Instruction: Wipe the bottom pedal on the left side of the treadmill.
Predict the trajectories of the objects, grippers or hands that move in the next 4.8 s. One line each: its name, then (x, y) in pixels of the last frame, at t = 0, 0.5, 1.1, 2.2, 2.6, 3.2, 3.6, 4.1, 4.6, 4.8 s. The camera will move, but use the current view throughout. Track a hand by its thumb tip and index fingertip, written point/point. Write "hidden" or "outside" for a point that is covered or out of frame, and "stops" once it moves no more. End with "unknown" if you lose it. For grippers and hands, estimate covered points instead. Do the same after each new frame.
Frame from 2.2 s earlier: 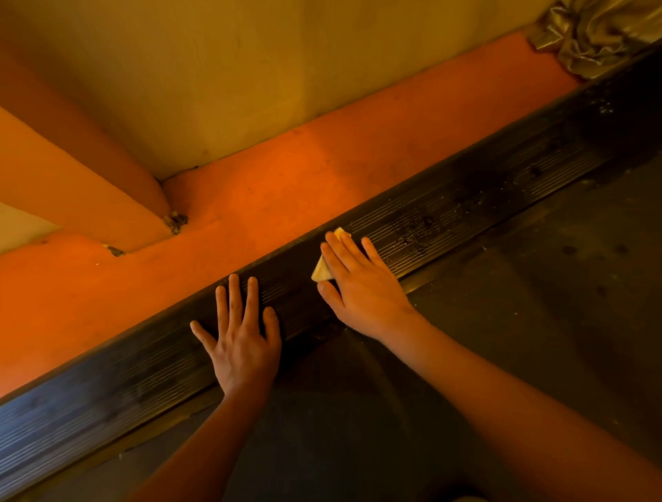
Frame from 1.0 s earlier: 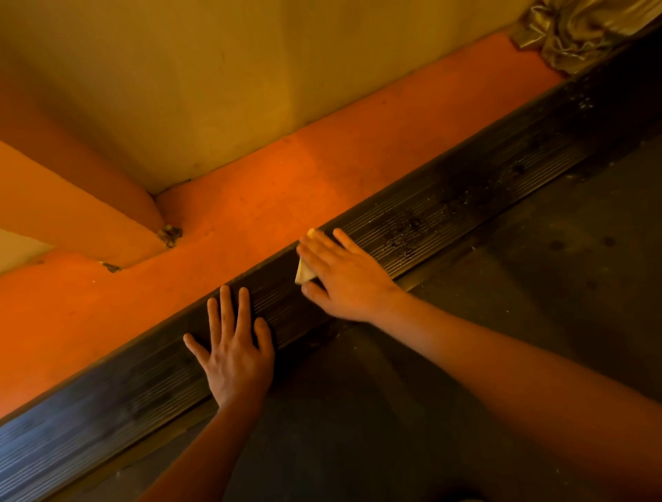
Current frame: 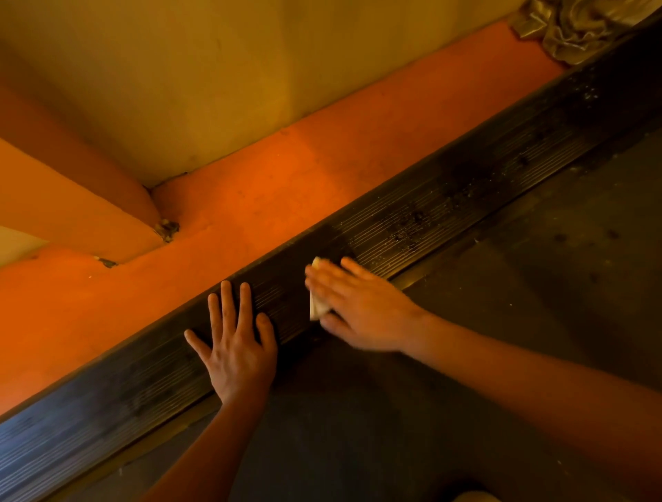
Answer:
small folded yellow cloth: (319, 293) (334, 273) (320, 270) (313, 299) (321, 297) (329, 262) (322, 273) (328, 293) (347, 246) (335, 303)
right hand: (320, 317)/(307, 277) (334, 295)/(324, 257) (318, 286)/(312, 247) (314, 314)/(301, 275) (323, 318)/(308, 276) (326, 287)/(320, 242) (320, 296)/(312, 250) (332, 320)/(314, 273) (341, 275)/(336, 230) (339, 328)/(320, 282)

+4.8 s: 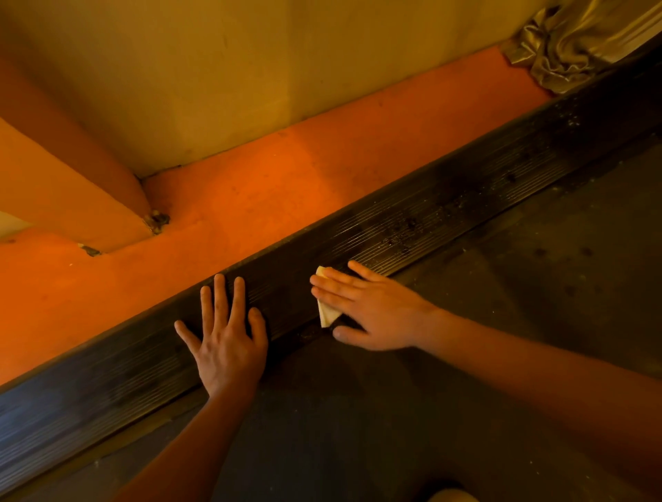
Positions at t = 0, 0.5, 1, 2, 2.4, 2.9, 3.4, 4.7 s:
small folded yellow cloth: (328, 301) (348, 257) (359, 290) (355, 251) (335, 226) (342, 229) (344, 218) (361, 238)
left hand: (251, 310)/(231, 281) (251, 310)/(231, 281) (297, 281)/(276, 250) (314, 273)/(297, 241) stops
right hand: (330, 325)/(314, 280) (342, 285)/(339, 242) (348, 314)/(351, 267) (351, 264)/(348, 229) (332, 241)/(332, 210) (340, 242)/(341, 211) (339, 232)/(345, 201) (353, 256)/(362, 222)

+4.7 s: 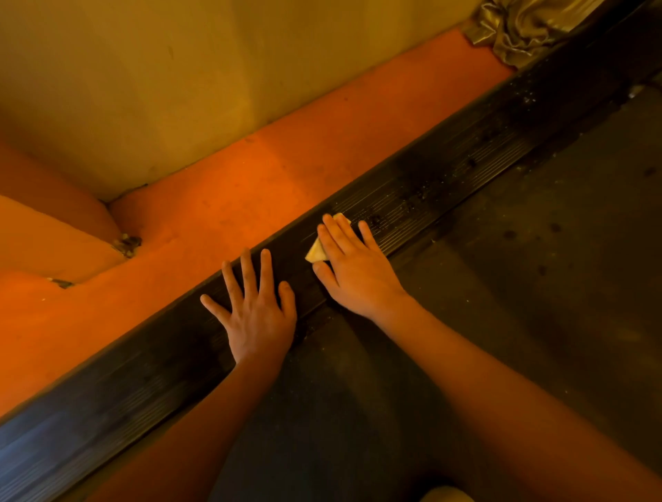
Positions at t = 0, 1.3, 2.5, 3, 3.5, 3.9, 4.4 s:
small folded yellow cloth: (325, 242) (326, 231) (358, 274) (347, 266) (330, 226) (338, 247) (362, 263)
right hand: (318, 262)/(325, 225) (324, 248)/(324, 215) (355, 291)/(351, 252) (341, 281)/(340, 242) (323, 241)/(327, 207) (334, 269)/(337, 231) (356, 282)/(356, 242)

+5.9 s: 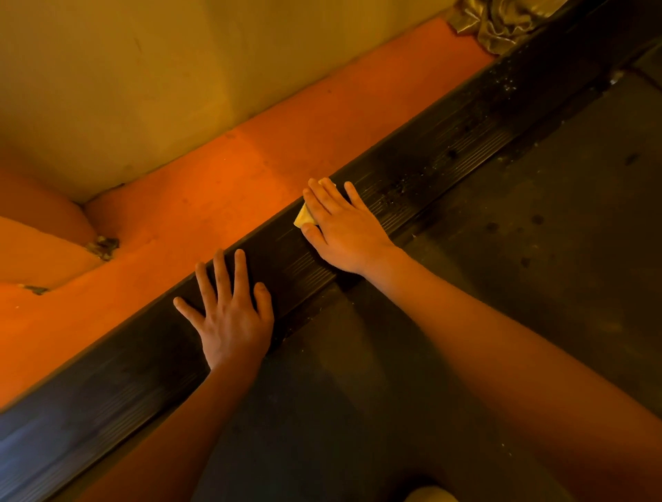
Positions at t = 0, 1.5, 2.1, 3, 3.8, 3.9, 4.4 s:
small folded yellow cloth: (310, 209) (347, 244) (348, 246) (321, 201) (357, 239) (347, 225) (355, 232)
left hand: (256, 285)/(233, 254) (301, 257)/(290, 222) stops
right hand: (304, 221)/(307, 187) (346, 257)/(340, 224) (346, 257)/(342, 226) (320, 213)/(320, 181) (354, 251)/(349, 217) (348, 240)/(344, 207) (353, 246)/(350, 209)

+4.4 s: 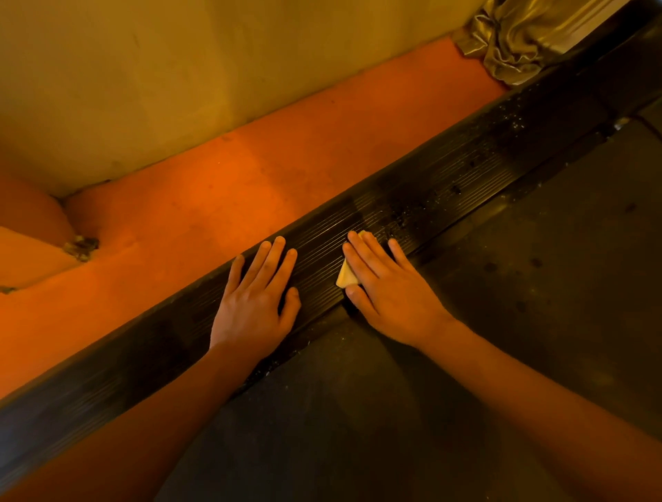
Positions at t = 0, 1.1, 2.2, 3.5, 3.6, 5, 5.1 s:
small folded yellow cloth: (352, 265) (322, 234) (359, 265) (363, 262) (360, 257) (342, 209) (348, 215)
left hand: (291, 289)/(287, 249) (289, 290)/(284, 252) (290, 291)/(288, 253) (306, 279)/(279, 247) stops
right hand: (349, 281)/(347, 240) (320, 252)/(318, 210) (353, 286)/(354, 241) (359, 281)/(352, 239) (360, 278)/(353, 236) (341, 227)/(339, 190) (345, 230)/(343, 192)

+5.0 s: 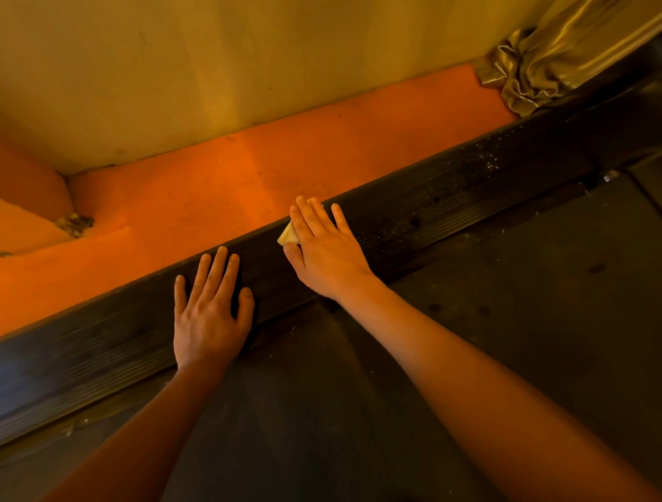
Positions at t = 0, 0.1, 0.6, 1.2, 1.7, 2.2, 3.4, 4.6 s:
small folded yellow cloth: (295, 227) (299, 233) (303, 234) (306, 233) (314, 251) (327, 277) (348, 277) (365, 281)
left hand: (245, 289)/(229, 255) (244, 289)/(228, 255) (244, 288)/(229, 254) (243, 289)/(228, 255) (243, 289)/(228, 255) (244, 288)/(229, 254) (243, 289)/(231, 254) (302, 265)/(287, 227)
right hand: (289, 244)/(297, 207) (292, 247)/(300, 210) (294, 253)/(304, 214) (298, 250)/(308, 213) (309, 270)/(318, 230) (320, 292)/(327, 251) (340, 291)/(347, 249) (356, 299)/(358, 254)

